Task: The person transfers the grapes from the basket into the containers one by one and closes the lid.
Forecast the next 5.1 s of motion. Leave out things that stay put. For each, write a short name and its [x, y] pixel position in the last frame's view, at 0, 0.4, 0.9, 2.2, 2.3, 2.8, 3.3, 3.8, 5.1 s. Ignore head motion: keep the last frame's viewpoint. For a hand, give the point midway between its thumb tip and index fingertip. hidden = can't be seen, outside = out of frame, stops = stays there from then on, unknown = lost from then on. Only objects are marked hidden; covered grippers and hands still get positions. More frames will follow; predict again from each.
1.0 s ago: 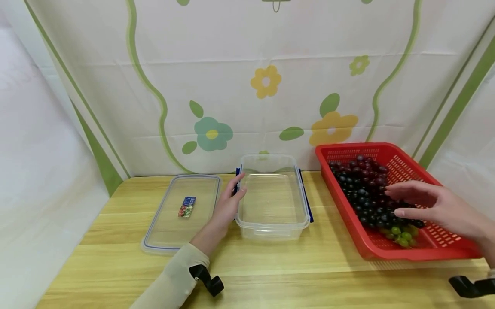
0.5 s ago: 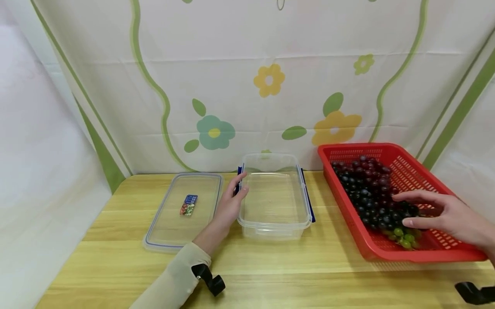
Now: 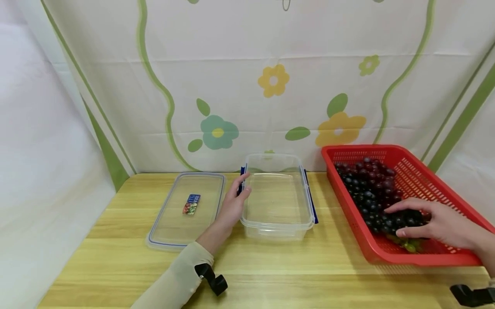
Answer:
bunch of black grapes: [398, 221] [399, 223] [400, 224] [407, 214] [407, 214] [413, 209] [414, 200] [403, 185] [332, 168]
right hand: [392, 223] [393, 228] [392, 230] [401, 214] [402, 212] [405, 208] [411, 193] [396, 182] [330, 162]

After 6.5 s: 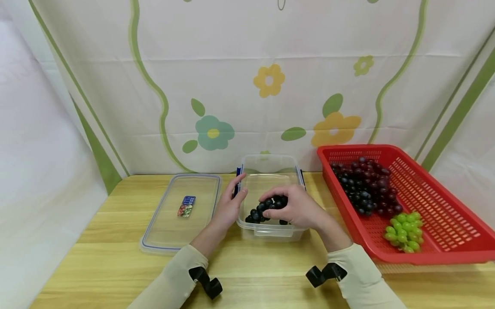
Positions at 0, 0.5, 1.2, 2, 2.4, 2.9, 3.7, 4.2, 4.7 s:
bunch of black grapes: [268, 208] [266, 213] [262, 218] [262, 217] [262, 218] [269, 218] stops
right hand: [261, 209] [262, 217] [260, 219] [259, 215] [259, 213] [259, 213] [264, 194] [309, 174] [356, 168]

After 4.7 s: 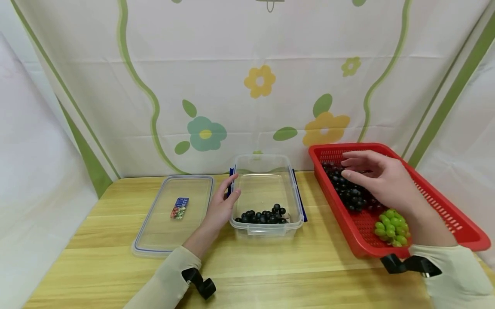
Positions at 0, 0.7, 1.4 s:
right hand: [345, 166] [365, 154] [360, 159]

